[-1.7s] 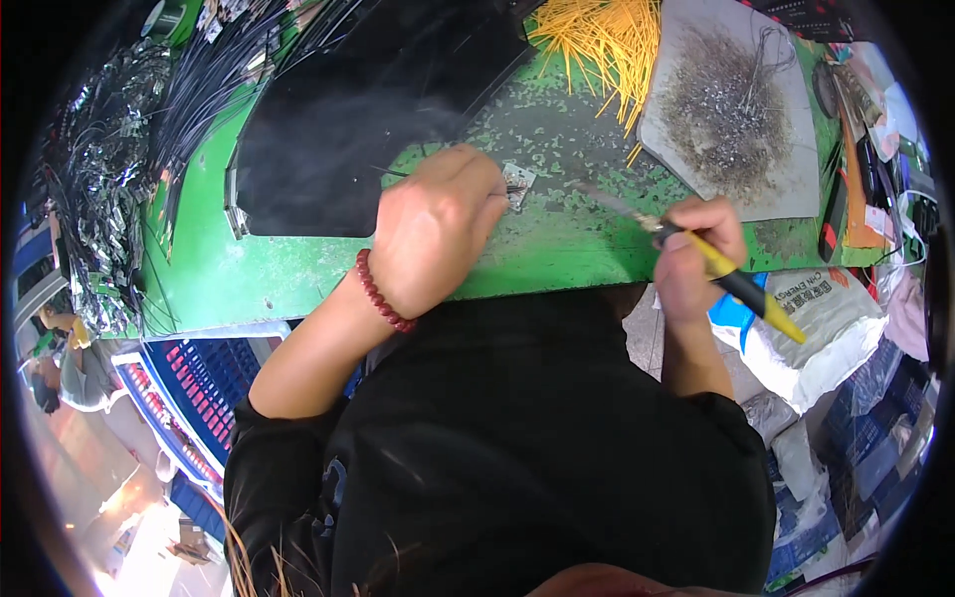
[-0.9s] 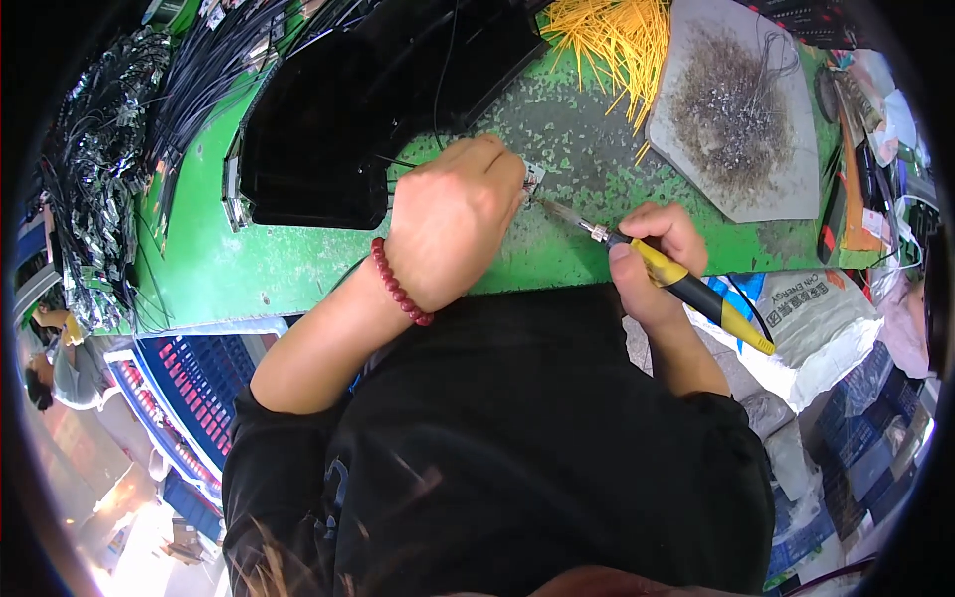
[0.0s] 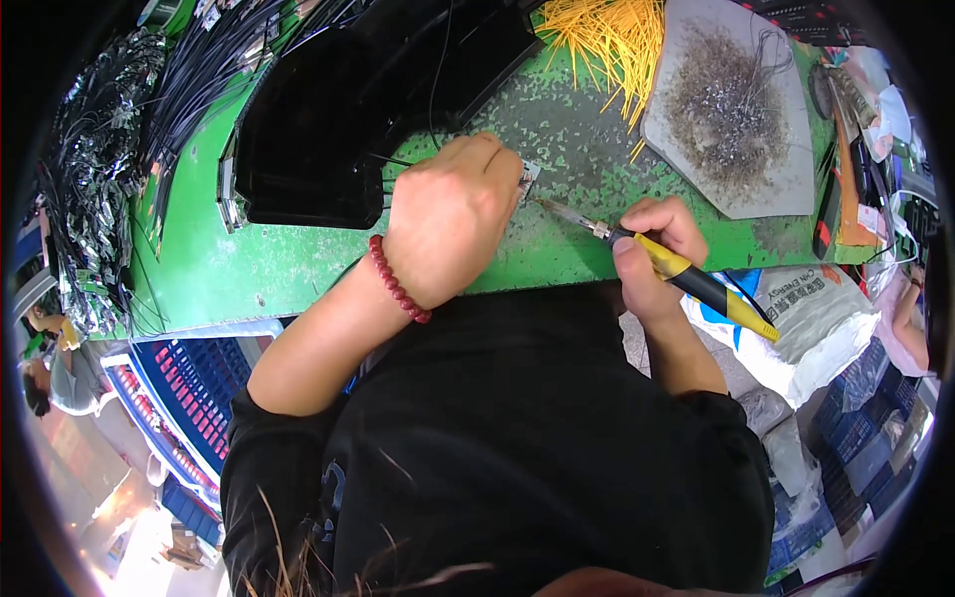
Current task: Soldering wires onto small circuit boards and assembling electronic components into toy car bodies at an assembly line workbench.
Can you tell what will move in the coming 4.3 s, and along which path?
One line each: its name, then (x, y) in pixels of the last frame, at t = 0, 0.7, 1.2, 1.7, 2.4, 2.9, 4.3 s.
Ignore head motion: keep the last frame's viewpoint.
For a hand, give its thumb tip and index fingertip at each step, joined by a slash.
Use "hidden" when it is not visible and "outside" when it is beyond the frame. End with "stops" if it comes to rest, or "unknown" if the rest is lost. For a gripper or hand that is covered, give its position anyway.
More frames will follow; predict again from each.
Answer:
yellow and black soldering iron: (670, 264) (667, 261) (660, 252) (585, 237) (786, 253) (666, 279) (587, 200)
black toy car body: (366, 101) (366, 101) (366, 101) (394, 45) (539, 125) (541, 99) (276, 371)
small square circuit board with wires: (528, 178) (528, 178) (528, 178) (513, 193) (731, 163) (582, 235) hidden
left hand: (509, 189)/(506, 182) (504, 189)/(504, 182) (506, 182)/(503, 176) (453, 216)/(459, 158) (495, 95)/(575, 60) (464, 58)/(411, 45) (254, 362)/(258, 363)
right hand: (612, 237)/(629, 227) (612, 236)/(628, 227) (598, 220)/(614, 177) (494, 193)/(514, 192) (736, 180)/(808, 177) (610, 228)/(613, 223) (538, 155)/(540, 107)

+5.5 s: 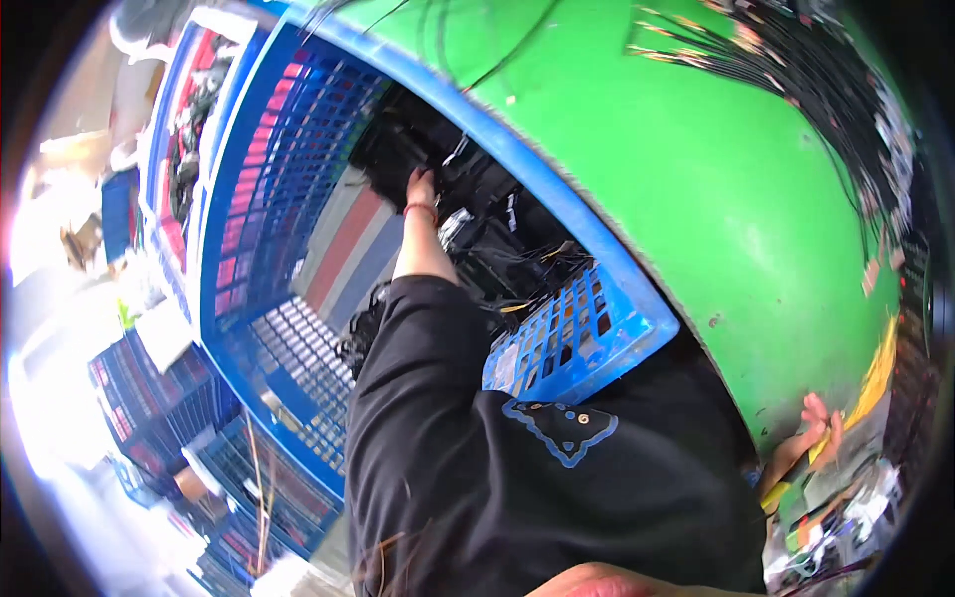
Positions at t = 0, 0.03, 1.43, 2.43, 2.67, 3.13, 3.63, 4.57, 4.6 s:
yellow and black soldering iron: (806, 460) (807, 460) (823, 458) (821, 410) (829, 493) (804, 521) (812, 510) (815, 474) (815, 475)
small grey circuit board with black wire: hidden hidden hidden (810, 380) (826, 395) stops
short yellow wire: hidden hidden hidden hidden hidden hidden (881, 375) (815, 395) (814, 395)
left hand: (423, 169)/(419, 164) (427, 169)/(423, 164) (887, 256)/(890, 256) (777, 323)/(793, 320) (831, 366)/(840, 368) (856, 374)/(860, 376) (879, 373)/(882, 373) (807, 387)/(814, 389) (806, 388)/(813, 390)
right hand: (821, 424)/(837, 407) (819, 426)/(835, 408) (829, 427)/(840, 422) (818, 390)/(840, 379) (838, 466)/(851, 446) (818, 504)/(821, 497) (825, 485)/(829, 485) (815, 453)/(819, 445) (815, 452)/(819, 444)

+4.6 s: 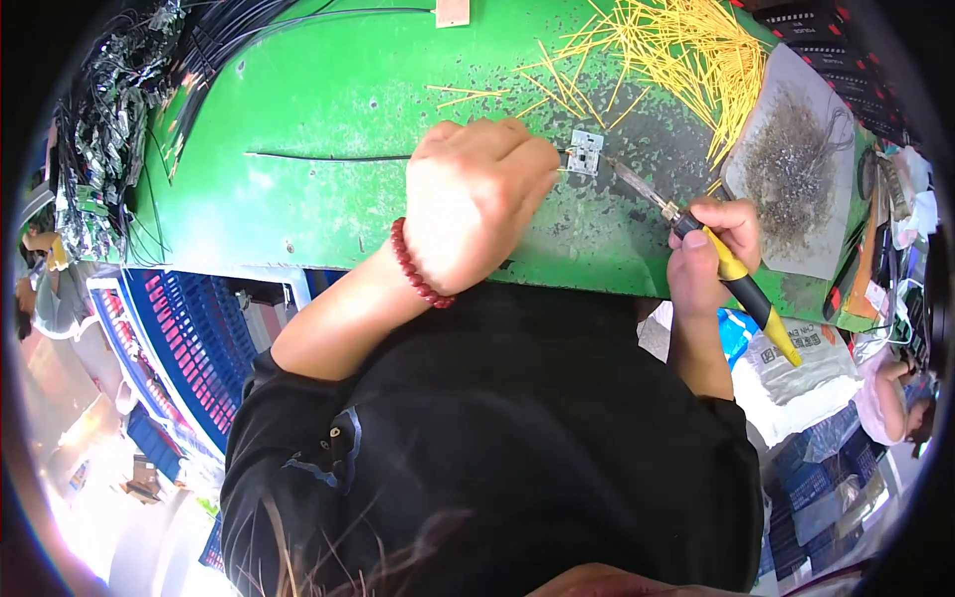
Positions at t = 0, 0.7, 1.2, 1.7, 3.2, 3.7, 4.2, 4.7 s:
yellow and black soldering iron: (725, 263) (704, 263) (719, 268) (720, 271) (700, 247) (683, 215) (672, 197) (744, 236)
short yellow wire: (561, 169) hidden hidden (538, 169) stops
left hand: (540, 173)/(540, 168) (554, 167)/(550, 168) (553, 163)/(548, 156) (513, 106)/(507, 102) (556, 172)/(553, 172) (290, 52)/(289, 48) (91, 221)/(94, 241) unknown
right hand: (685, 232)/(696, 215) (655, 233)/(670, 212) (677, 238)/(690, 218) (677, 240)/(690, 218) (643, 209)/(665, 178) (654, 171)/(665, 126) (638, 162)/(641, 126) (708, 190)/(721, 156)

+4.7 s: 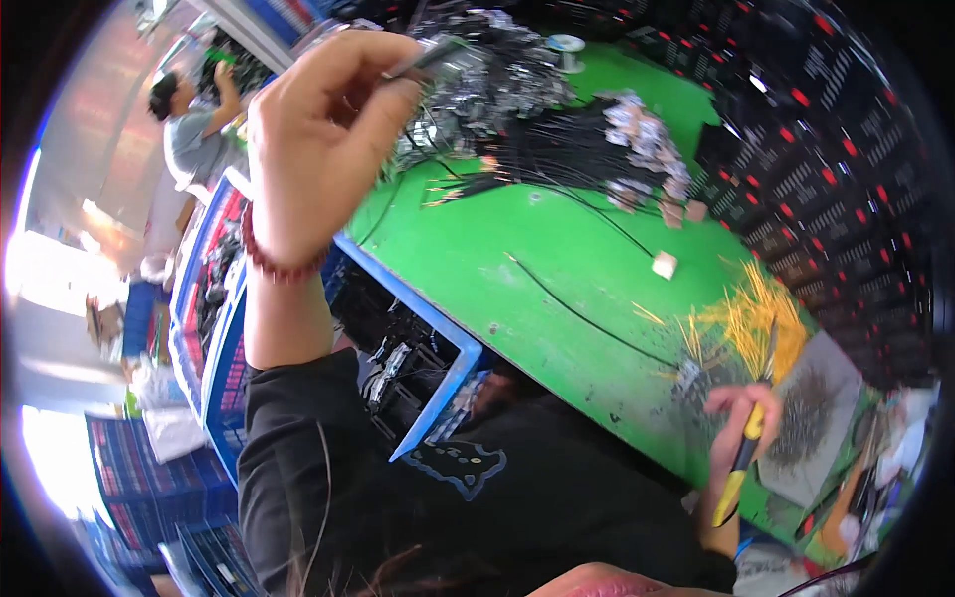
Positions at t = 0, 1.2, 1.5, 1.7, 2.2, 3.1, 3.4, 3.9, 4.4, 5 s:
yellow and black soldering iron: (752, 428) (741, 405) (713, 401) (706, 415) (734, 413) (723, 426) (728, 422) (718, 438) stops
chrome toy car grille with black wires: (430, 63) (618, 188) (560, 263) (564, 269) (568, 269) stops
left hand: (388, 92)/(389, 63) (608, 170)/(605, 158) (549, 244)/(546, 225) (660, 356)/(675, 336) (678, 379)/(682, 374) (683, 390)/(687, 386) (680, 391)/(679, 386) stops
right hand: (740, 401)/(752, 385) (728, 380)/(737, 364) (694, 377)/(702, 365) (685, 387)/(696, 376) (720, 385)/(740, 372) (694, 400)/(720, 383) (700, 397)/(727, 379) (692, 401)/(719, 389) stops

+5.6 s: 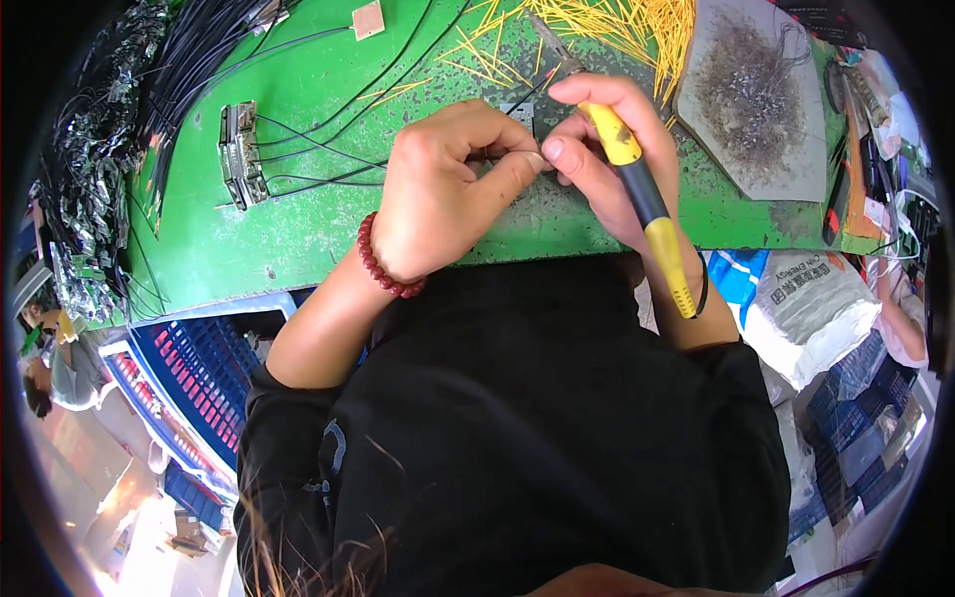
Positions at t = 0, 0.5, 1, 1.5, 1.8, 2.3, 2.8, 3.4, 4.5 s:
yellow and black soldering iron: (622, 152) (635, 179) (788, 216) (814, 221) (821, 224) (702, 204) (690, 196) stops
chrome toy car grille with black wires: (242, 155) (243, 155) (241, 141) (258, 123) (245, 137) (233, 150) stops
left hand: (528, 159)/(520, 156) (525, 163)/(519, 158) (502, 128)/(506, 121) (496, 129)/(496, 123) (497, 131)/(494, 122) (510, 123)/(505, 120) (517, 120)/(505, 123) (514, 118)/(506, 118) (511, 110)/(500, 114)
right hand: (546, 147)/(552, 93) (565, 148)/(575, 108) (782, 192)/(763, 147) (799, 173)/(801, 168) (808, 183)/(807, 178) (657, 178)/(662, 162) (636, 171)/(646, 155) stops

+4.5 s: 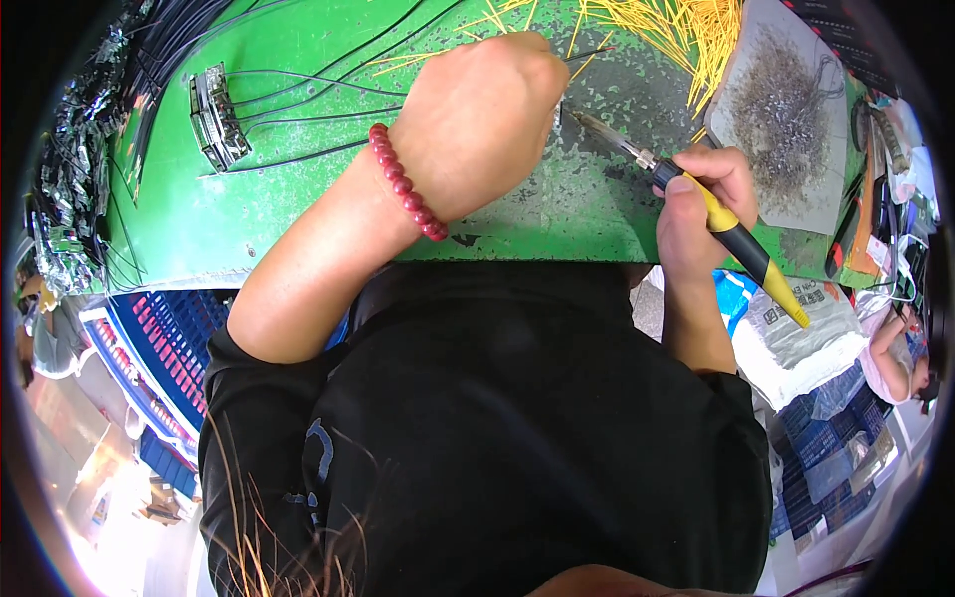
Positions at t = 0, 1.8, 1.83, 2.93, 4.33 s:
yellow and black soldering iron: (719, 218) (729, 228) (730, 229) (724, 145) (716, 164)
left hand: (535, 95)/(521, 98) (538, 100)/(529, 99) (538, 100)/(529, 100) (562, 104)/(554, 75) (543, 99)/(534, 94)
right hand: (668, 179)/(682, 165) (689, 189)/(695, 167) (690, 189)/(697, 166) (621, 69)/(673, 23) (664, 120)/(669, 68)

